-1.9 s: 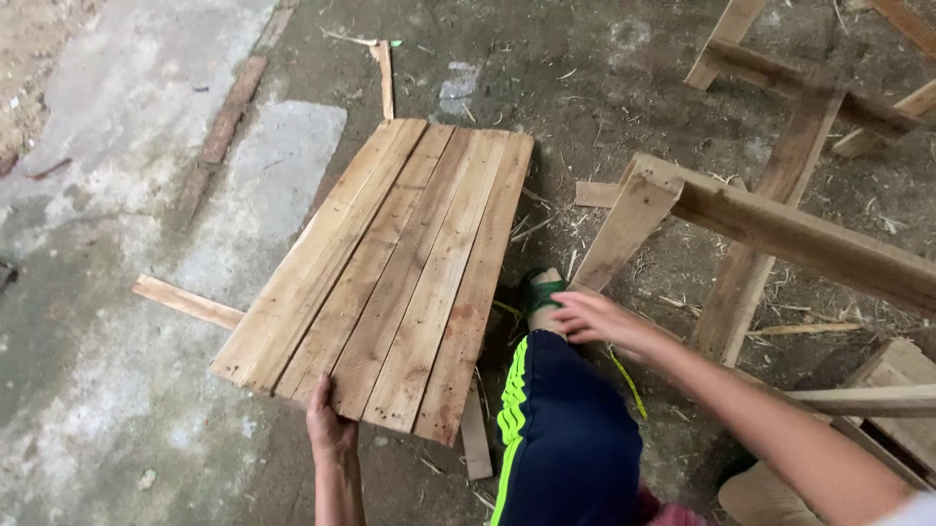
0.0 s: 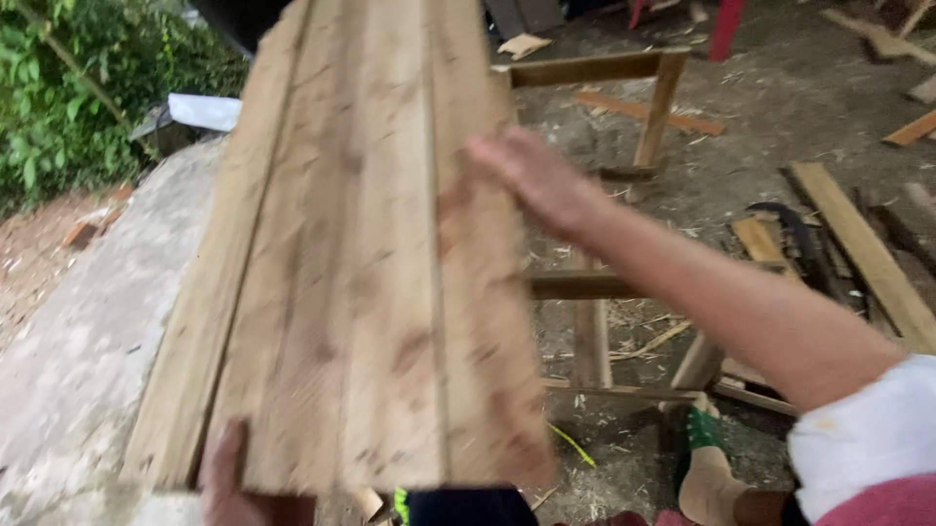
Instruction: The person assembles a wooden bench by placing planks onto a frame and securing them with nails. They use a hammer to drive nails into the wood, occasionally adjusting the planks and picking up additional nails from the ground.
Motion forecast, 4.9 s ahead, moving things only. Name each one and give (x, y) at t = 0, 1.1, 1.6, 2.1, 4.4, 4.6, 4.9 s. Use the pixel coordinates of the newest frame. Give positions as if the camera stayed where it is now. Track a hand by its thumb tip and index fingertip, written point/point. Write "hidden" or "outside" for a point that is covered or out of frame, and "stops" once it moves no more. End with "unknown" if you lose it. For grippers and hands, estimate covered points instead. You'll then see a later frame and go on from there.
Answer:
wooden plank panel: (351, 219) (603, 175) (600, 180) (606, 181) (605, 186) (609, 182) (599, 187)
right hand: (463, 146)/(464, 167) (746, 166)/(748, 169) (731, 164)/(718, 186) (796, 258)/(767, 244) (758, 243)/(757, 220) (757, 235)/(758, 219) (733, 182)/(722, 194)

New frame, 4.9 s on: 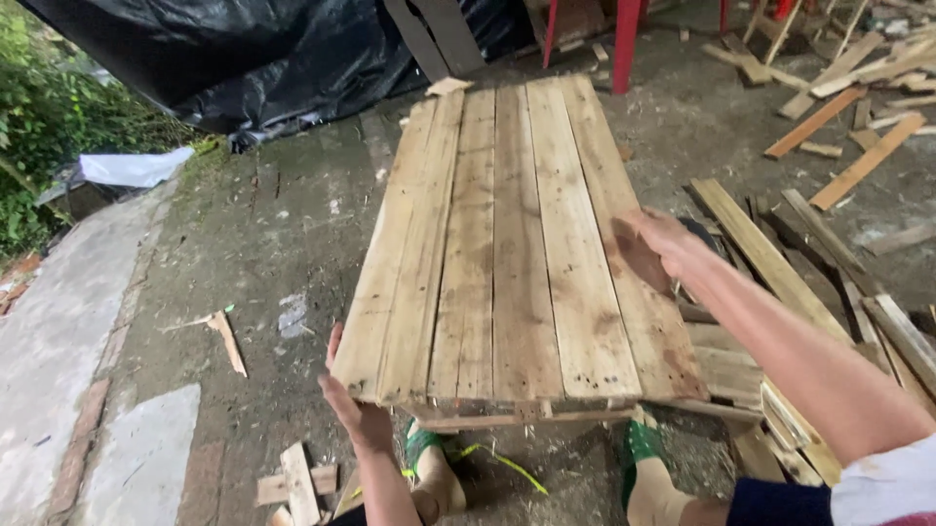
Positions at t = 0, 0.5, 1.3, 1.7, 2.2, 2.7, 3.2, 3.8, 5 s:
left hand: (322, 376)/(340, 326) (314, 387)/(340, 324) (317, 371)/(339, 326) (320, 375)/(344, 335) (321, 358)/(347, 337) (337, 362)/(349, 343) (318, 368)/(346, 343) (336, 354)/(352, 341) (330, 340)/(359, 326)
right hand: (626, 217)/(621, 227) (618, 211)/(640, 205) (649, 210)/(648, 217) (659, 400)/(667, 290) (635, 381)/(636, 289) (651, 390)/(643, 297) (647, 378)/(644, 283) (652, 370)/(646, 285) (634, 356)/(629, 279)

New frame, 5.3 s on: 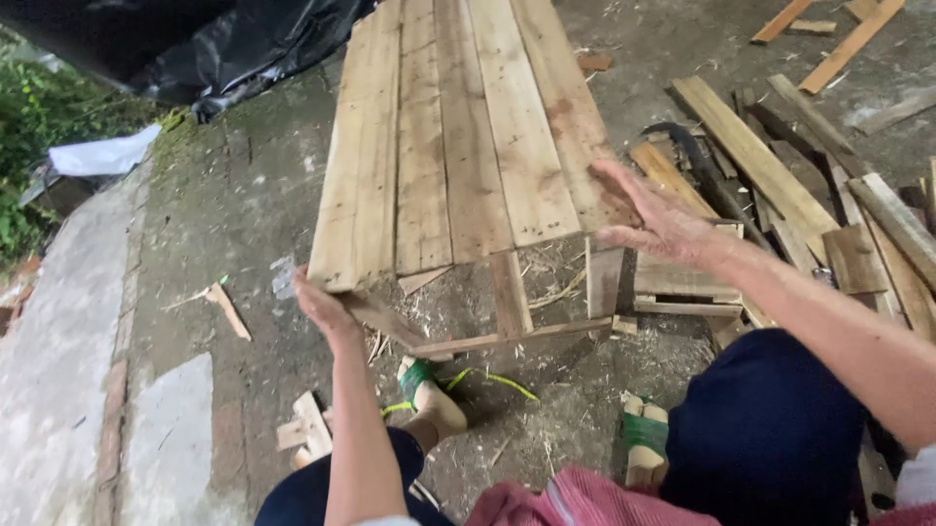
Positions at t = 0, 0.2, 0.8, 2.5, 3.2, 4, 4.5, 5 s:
wooden plank panel: (461, 117) (464, 121) (476, 102) (549, 91) (550, 114) (492, 133) (469, 125) (479, 119)
left hand: (289, 272)/(317, 258) (294, 273)/(319, 263) (306, 250)/(317, 256) (507, 255)/(523, 190) (538, 269)/(548, 201) (545, 263)/(553, 198) (550, 258)/(550, 189) (588, 256)/(578, 189)

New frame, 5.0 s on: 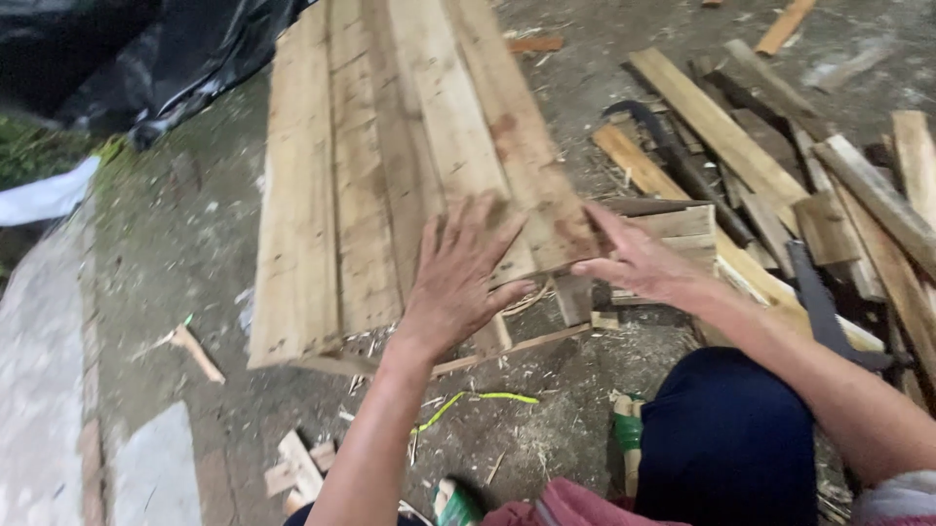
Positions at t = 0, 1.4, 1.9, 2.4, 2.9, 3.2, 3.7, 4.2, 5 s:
wooden plank panel: (402, 153) (405, 143) (405, 154) (401, 159) (424, 169) (395, 173) (408, 169) (398, 158) (399, 158)
left hand: (540, 293)/(520, 219) (208, 311)/(217, 291) (248, 326)/(265, 327) (421, 305)/(417, 268) (433, 314)/(411, 262) (419, 312)/(416, 266) (433, 317)/(414, 273) (403, 305)/(412, 276) (393, 285)/(408, 272)
right hand: (575, 266)/(584, 203) (564, 267)/(547, 203) (564, 265)/(549, 201) (590, 263)/(577, 198) (734, 400)/(728, 397) (719, 409)/(720, 404) (734, 389)/(734, 372) (550, 259)/(547, 250) (412, 278)/(400, 276)

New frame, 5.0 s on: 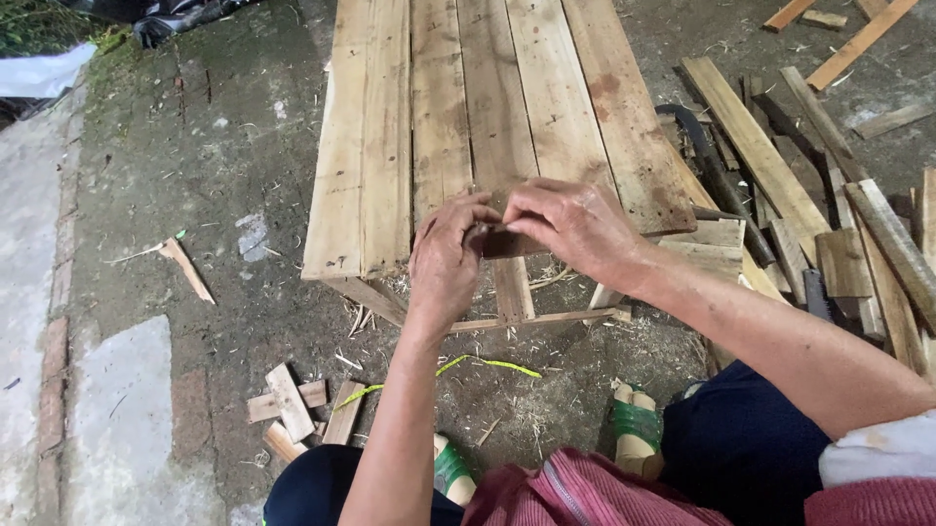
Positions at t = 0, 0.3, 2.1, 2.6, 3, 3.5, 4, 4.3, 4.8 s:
claw hammer: (885, 442) (885, 442) (885, 442) (856, 433) (862, 412) (873, 258) (660, 196) (546, 222) (515, 200)
left hand: (482, 226)/(501, 216) (452, 230)/(472, 189) (497, 217)/(495, 212) (503, 217)/(501, 206) (498, 217)/(497, 206) (497, 211)/(495, 209) (498, 210)/(491, 218) (497, 208)/(486, 213) (506, 216)/(484, 207)
right hand: (512, 221)/(501, 216) (510, 222)/(508, 217) (868, 348)/(896, 302) (842, 445)/(877, 445) (842, 434)/(859, 444) (838, 283)/(798, 267) (664, 234)/(638, 206) (580, 245)/(576, 210) (537, 211)/(543, 197)

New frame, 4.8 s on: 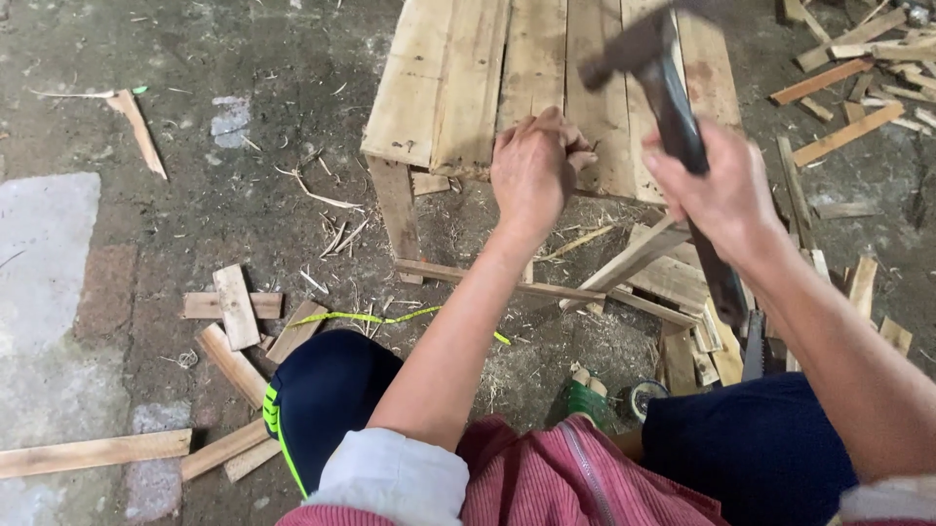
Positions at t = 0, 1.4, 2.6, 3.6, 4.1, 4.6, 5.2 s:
claw hammer: (676, 124) (606, 110) (608, 107) (602, 104) (718, 149) (755, 127) (734, 150)
left hand: (595, 160)/(575, 145) (583, 183)/(571, 179) (587, 181)/(577, 181) (559, 173)/(568, 156) (588, 164)/(579, 157) stops
right hand: (648, 157)/(652, 147) (585, 149)/(599, 141) (590, 148)/(604, 139) (578, 156)/(596, 143) (683, 193)/(679, 173) (696, 184)/(704, 140) (696, 190)/(691, 156)

